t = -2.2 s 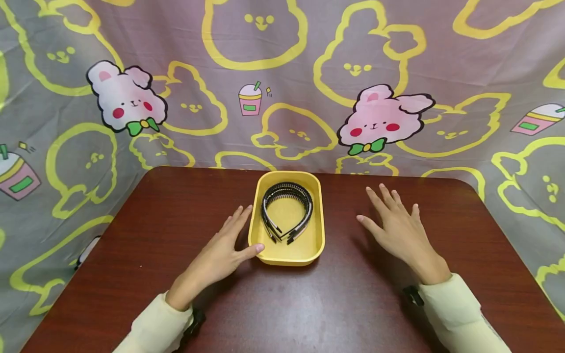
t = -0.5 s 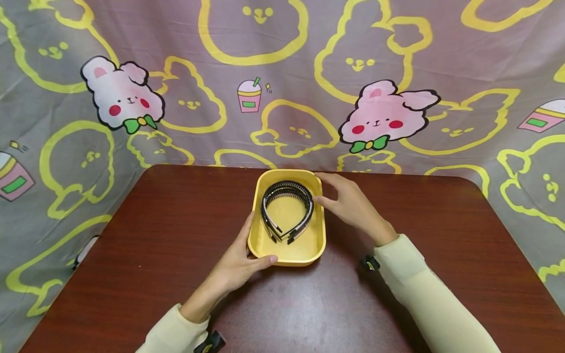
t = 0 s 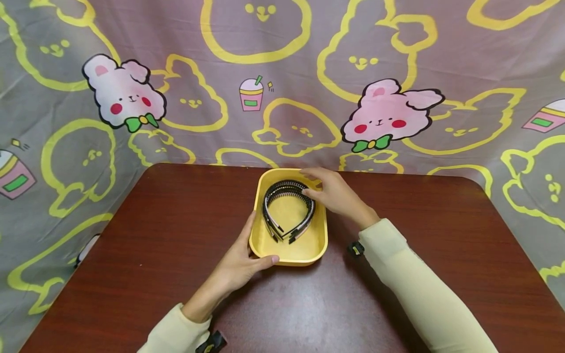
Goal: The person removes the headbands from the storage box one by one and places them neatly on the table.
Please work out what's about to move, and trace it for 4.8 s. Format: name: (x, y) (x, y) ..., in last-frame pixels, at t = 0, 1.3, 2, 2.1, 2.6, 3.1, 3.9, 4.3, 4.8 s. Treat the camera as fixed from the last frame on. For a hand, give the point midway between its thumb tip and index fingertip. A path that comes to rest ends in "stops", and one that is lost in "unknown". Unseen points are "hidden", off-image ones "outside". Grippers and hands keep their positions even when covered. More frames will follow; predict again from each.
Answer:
black headband: (290, 181) (289, 181) (289, 182) (289, 182) (288, 181) (289, 180) (290, 177) (291, 175) (295, 170)
right hand: (301, 183) (291, 180) (291, 181) (291, 181) (292, 181) (292, 180) (294, 177) (294, 174) (300, 169)

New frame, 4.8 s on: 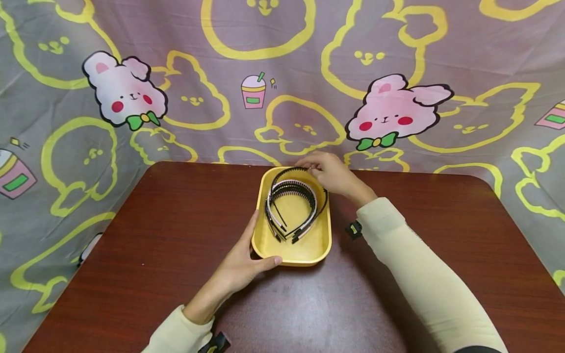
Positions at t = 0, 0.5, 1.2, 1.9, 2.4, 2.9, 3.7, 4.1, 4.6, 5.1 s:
black headband: (298, 169) (314, 162) (337, 158) (352, 161) (355, 169) (355, 171) stops
right hand: (303, 168) (318, 162) (342, 157) (355, 160) (358, 167) (359, 171) stops

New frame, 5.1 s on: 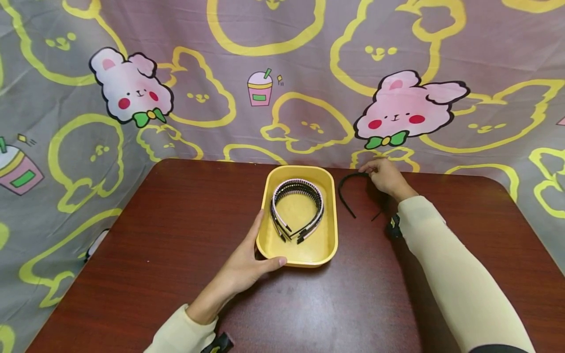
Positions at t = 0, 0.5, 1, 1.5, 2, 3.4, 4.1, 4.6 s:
right hand: (367, 173) (367, 173) (369, 172) (366, 169) (362, 167) (331, 173) (317, 174) (310, 175)

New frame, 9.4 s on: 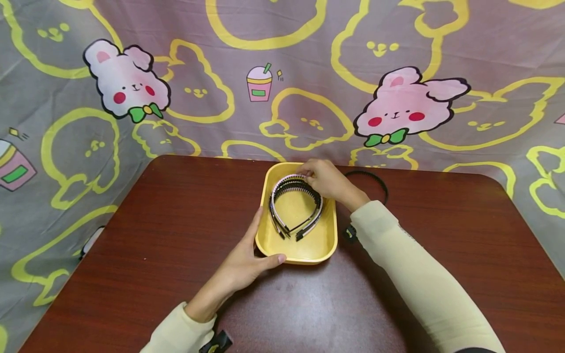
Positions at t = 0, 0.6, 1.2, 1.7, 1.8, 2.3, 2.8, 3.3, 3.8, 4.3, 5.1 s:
pale pink headband: (296, 176) (295, 174) (296, 172) (296, 170) (296, 169) (298, 168) (306, 168) (321, 169) (341, 168) (366, 167) (396, 168)
right hand: (300, 175) (300, 175) (299, 172) (298, 170) (298, 170) (301, 168) (310, 169) (324, 170) (347, 170) (373, 167) (401, 168)

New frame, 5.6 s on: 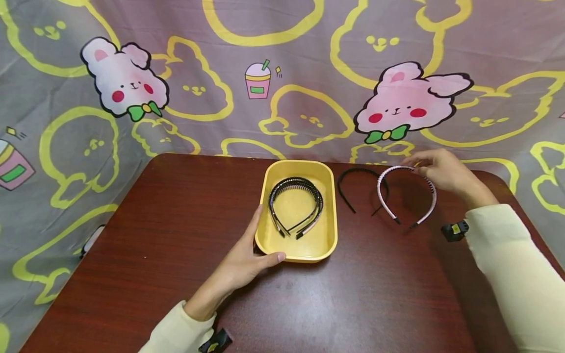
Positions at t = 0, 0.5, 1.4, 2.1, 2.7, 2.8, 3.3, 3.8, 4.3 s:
pale pink headband: (403, 167) (412, 170) (418, 171) (417, 173) stops
right hand: (410, 167) (418, 169) (425, 171) (422, 173) (420, 174) stops

